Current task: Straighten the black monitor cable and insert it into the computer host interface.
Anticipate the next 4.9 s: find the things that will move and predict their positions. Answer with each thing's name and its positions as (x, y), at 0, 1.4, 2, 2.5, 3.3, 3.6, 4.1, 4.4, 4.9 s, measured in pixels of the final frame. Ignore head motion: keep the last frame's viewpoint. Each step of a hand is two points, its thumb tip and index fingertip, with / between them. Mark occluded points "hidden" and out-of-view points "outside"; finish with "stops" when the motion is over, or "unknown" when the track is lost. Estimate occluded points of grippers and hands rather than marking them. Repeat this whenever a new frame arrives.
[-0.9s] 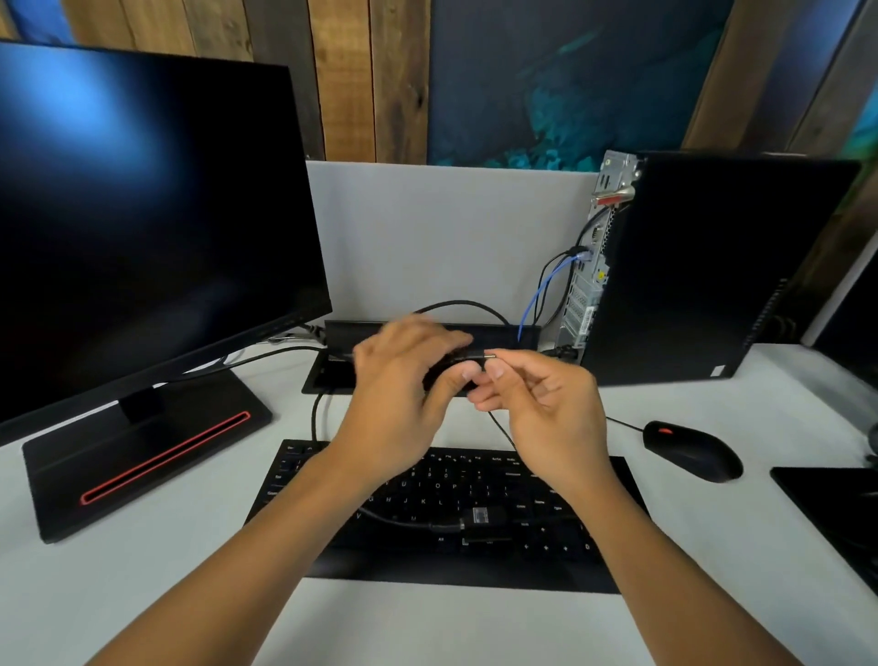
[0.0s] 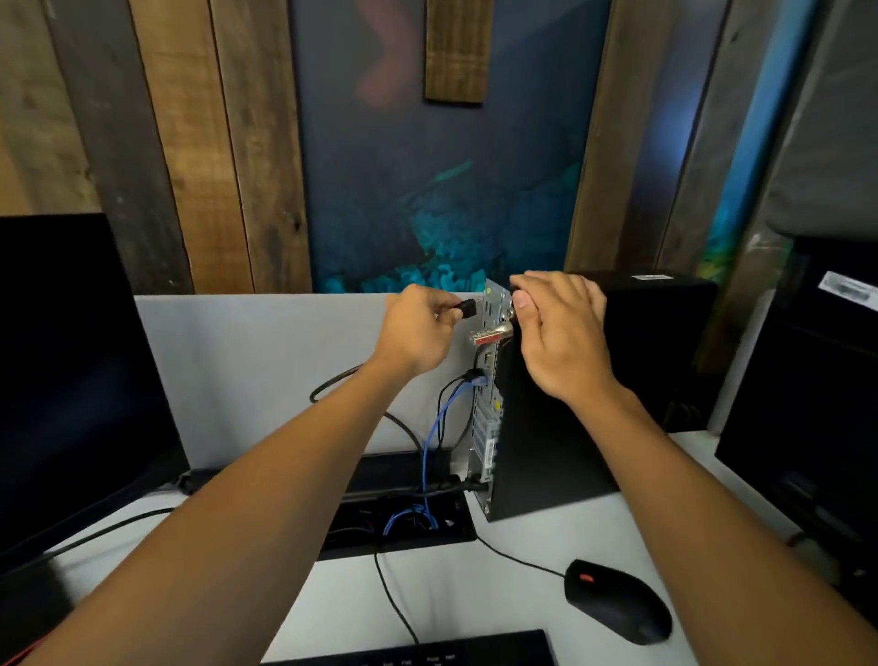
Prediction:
black cable with plain plug: (318, 393) (320, 372) stops
black monitor cable with inline adapter: outside outside outside (301, 590) (273, 656) (368, 561) (366, 448) (386, 450) (389, 456)
left hand: (452, 308)/(456, 303) (309, 538)/(332, 517) outside/(399, 661) (291, 621)/(299, 603) (449, 570)/(456, 550) (482, 398)/(492, 403) (451, 306)/(453, 298) (458, 308)/(451, 298) (461, 314)/(458, 299)
right hand: (524, 293)/(516, 281) (350, 641)/(354, 600) outside (483, 593)/(472, 566) (463, 539)/(460, 517) (494, 407)/(502, 366) (530, 268)/(517, 275) (539, 272)/(522, 281) (539, 273)/(524, 282)

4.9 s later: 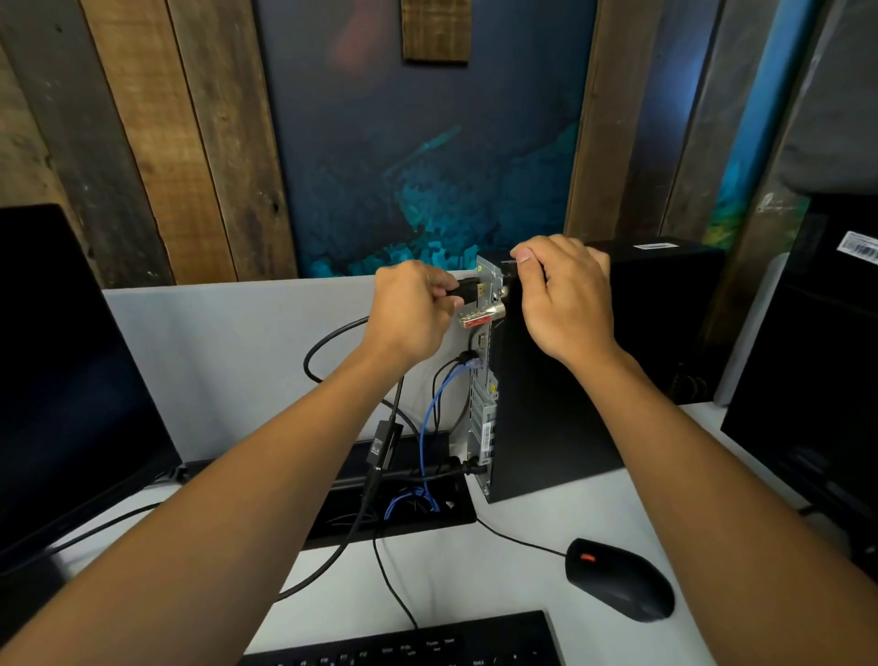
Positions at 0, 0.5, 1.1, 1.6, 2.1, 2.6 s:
black monitor cable with inline adapter: (384, 444) (388, 432) (398, 414) stops
black keyboard: (391, 648) (391, 648) (391, 648) outside outside outside
left hand: (451, 296)/(447, 280) (459, 285)/(457, 270) (401, 475)/(418, 446) outside outside outside
right hand: (531, 248)/(516, 259) (528, 250)/(515, 260) (539, 493)/(537, 460) (560, 591)/(566, 571) (490, 636)/(490, 606) (491, 634)/(493, 604)

